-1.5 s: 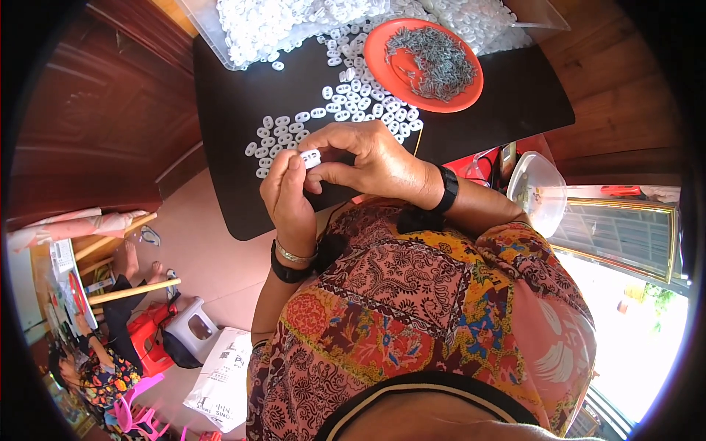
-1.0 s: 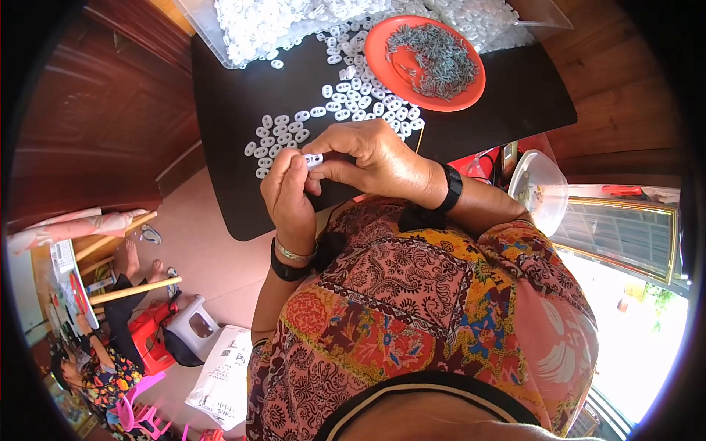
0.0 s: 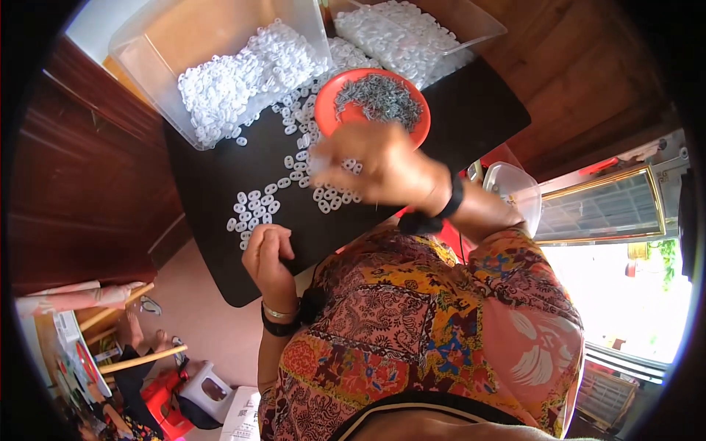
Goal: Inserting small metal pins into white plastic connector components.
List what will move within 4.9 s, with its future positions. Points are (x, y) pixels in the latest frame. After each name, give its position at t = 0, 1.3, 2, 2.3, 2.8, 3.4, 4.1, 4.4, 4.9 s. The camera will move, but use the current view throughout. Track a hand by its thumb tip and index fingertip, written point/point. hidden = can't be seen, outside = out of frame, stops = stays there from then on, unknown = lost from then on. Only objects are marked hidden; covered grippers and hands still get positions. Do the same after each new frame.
small white plastic connector insert: hidden hidden (285, 207) (291, 220) (280, 213) (287, 223) (299, 222) (286, 224) (287, 223)
left hand: (268, 229)/(286, 240) (269, 231)/(283, 237) (274, 210)/(297, 215) (276, 213)/(293, 217) (271, 215)/(279, 222) (279, 219)/(294, 219) (293, 224)/(302, 227) (278, 225)/(287, 229) (281, 226)/(289, 228)
right hand: (323, 171)/(318, 152) (296, 140)/(298, 137) (295, 206)/(289, 202) (298, 215)/(291, 209) (294, 220)/(289, 209) (299, 221)/(297, 216) (317, 216)/(314, 206) (355, 116)/(357, 110) (350, 120)/(350, 115)

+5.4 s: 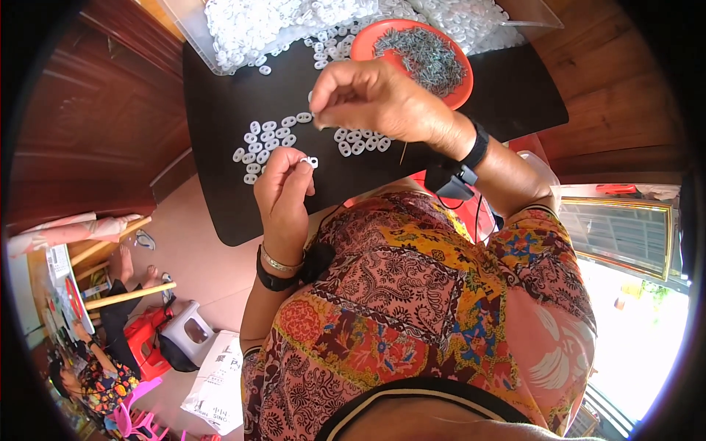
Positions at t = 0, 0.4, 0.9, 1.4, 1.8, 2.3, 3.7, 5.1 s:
small white plastic connector insert: (310, 162) (310, 165) (313, 167) (316, 169) (310, 165) (308, 165) (294, 170) (284, 167)
small metal pin: (316, 119) (306, 154) (309, 159) (311, 161) (303, 158) (304, 159) hidden hidden
left hand: (305, 163)/(309, 169) (305, 166)/(307, 174) (308, 167)/(309, 176) (311, 169)/(312, 176) (307, 166)/(307, 175) (307, 166)/(307, 173) (293, 174)/(295, 179) (280, 170)/(285, 173)
right hand: (325, 120)/(320, 114) (313, 156)/(308, 149) (315, 157)/(313, 152) (317, 160)/(315, 156) (309, 158)/(298, 155) (311, 159)/(311, 156) (305, 131)/(299, 126) (276, 142)/(274, 140)

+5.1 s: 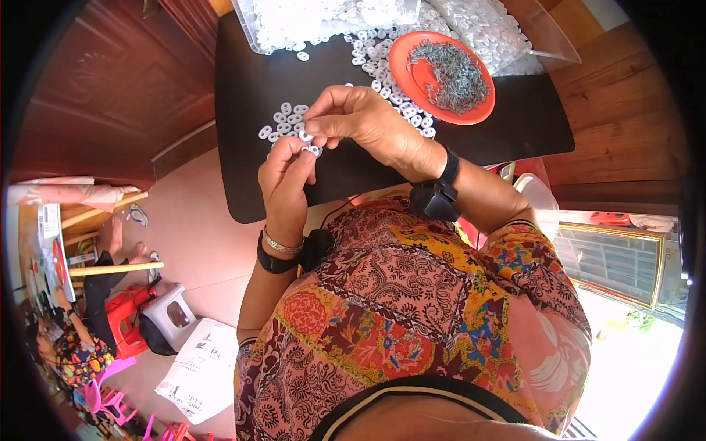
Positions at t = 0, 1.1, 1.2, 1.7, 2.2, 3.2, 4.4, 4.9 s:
white oval plastic connector shell: (306, 136) (317, 132) (318, 133) (315, 144) (319, 143) (321, 147) (329, 164) (372, 101)
left hand: (308, 153)/(312, 157) (313, 153)/(316, 162) (314, 153)/(316, 164) (312, 153)/(316, 165) (306, 145)/(319, 157) (310, 148)/(321, 163) (325, 175)/(316, 154) (315, 159)/(314, 150)
right hand: (310, 124)/(307, 123) (326, 129)/(322, 127) (327, 132)/(322, 128) (326, 149)/(316, 139) (328, 163)/(316, 142) (332, 164)/(316, 142) (342, 176)/(323, 162) (383, 108)/(374, 92)

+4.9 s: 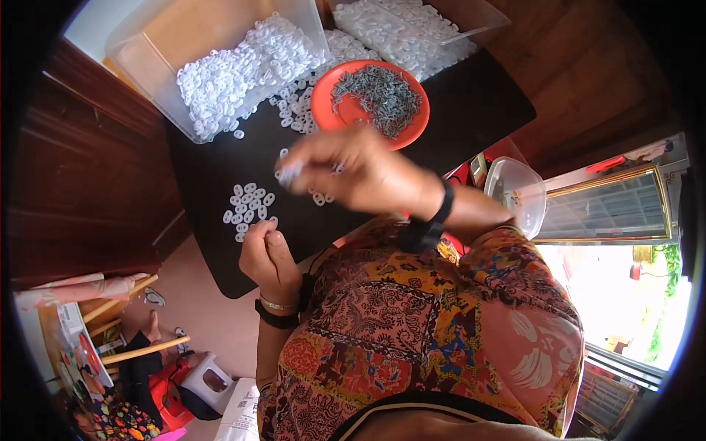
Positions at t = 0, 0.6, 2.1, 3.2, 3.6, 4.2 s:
left hand: (269, 232)/(268, 223) (253, 230)/(257, 230) (247, 231)/(257, 234) (265, 224)/(285, 220) (272, 226)/(281, 224) (264, 231)/(274, 231)
right hand: (303, 175)/(289, 164) (292, 70)/(285, 64) (303, 137)/(295, 136) (285, 227)/(276, 222) (292, 233)/(279, 223) (366, 110)/(360, 108)

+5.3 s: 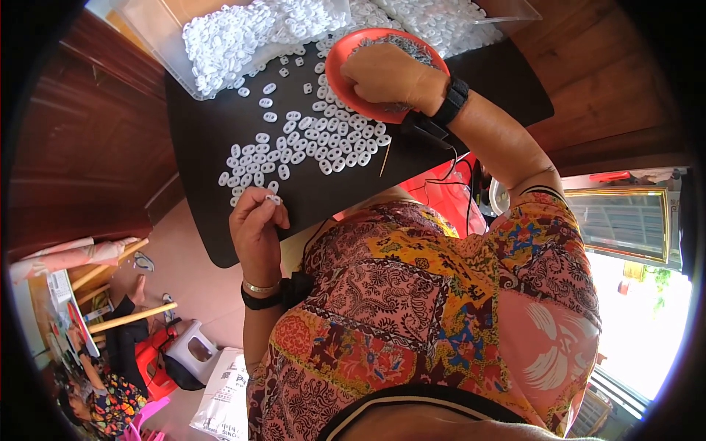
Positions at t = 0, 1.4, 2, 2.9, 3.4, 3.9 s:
small white plastic connector insert: (274, 200) (283, 187) (278, 189) (272, 193) (261, 192) (259, 194)
white oval plastic connector shell: hidden hidden hidden hidden (265, 150) (263, 169)
left hand: (266, 200)/(275, 202) (278, 189)/(284, 196) (289, 198)/(292, 206) (270, 196)/(275, 202) (255, 194)/(264, 196) (252, 199)/(262, 198)
right hand: (365, 84)/(365, 83) (281, 176)/(286, 179) (293, 193)/(300, 186) (280, 117)/(279, 109) (265, 146)/(254, 144) (266, 168)/(256, 163)

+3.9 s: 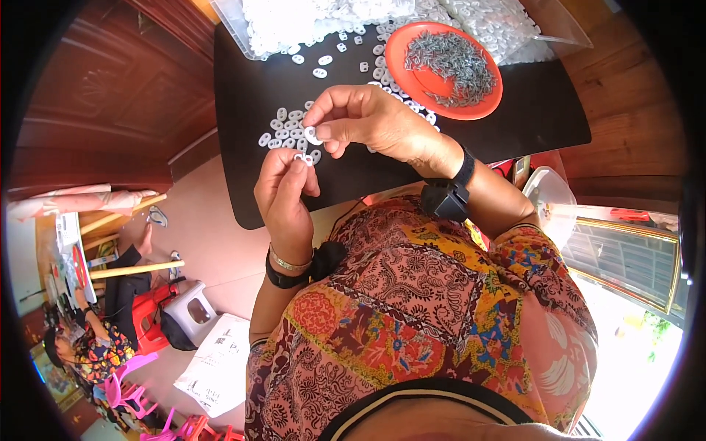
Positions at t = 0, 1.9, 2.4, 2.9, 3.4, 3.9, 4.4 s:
small white plastic connector insert: (303, 159) (312, 157) (314, 155) (329, 152) (331, 159) (330, 173) hidden
white oval plastic connector shell: (312, 135) (313, 141) (311, 147) (326, 142) (330, 148) (328, 164) (324, 171)
left hand: (295, 162)/(306, 163) (309, 161)/(313, 170) (308, 155)/(317, 161) (320, 152)/(322, 164) (327, 166)/(313, 144) (329, 176)/(314, 152) (326, 186)/(313, 166)
right hand: (317, 134)/(306, 127) (320, 141)/(314, 138) (322, 165)/(312, 146) (335, 165)/(323, 138) (345, 172)/(326, 142) (342, 183)/(321, 159) (338, 181)/(322, 169)

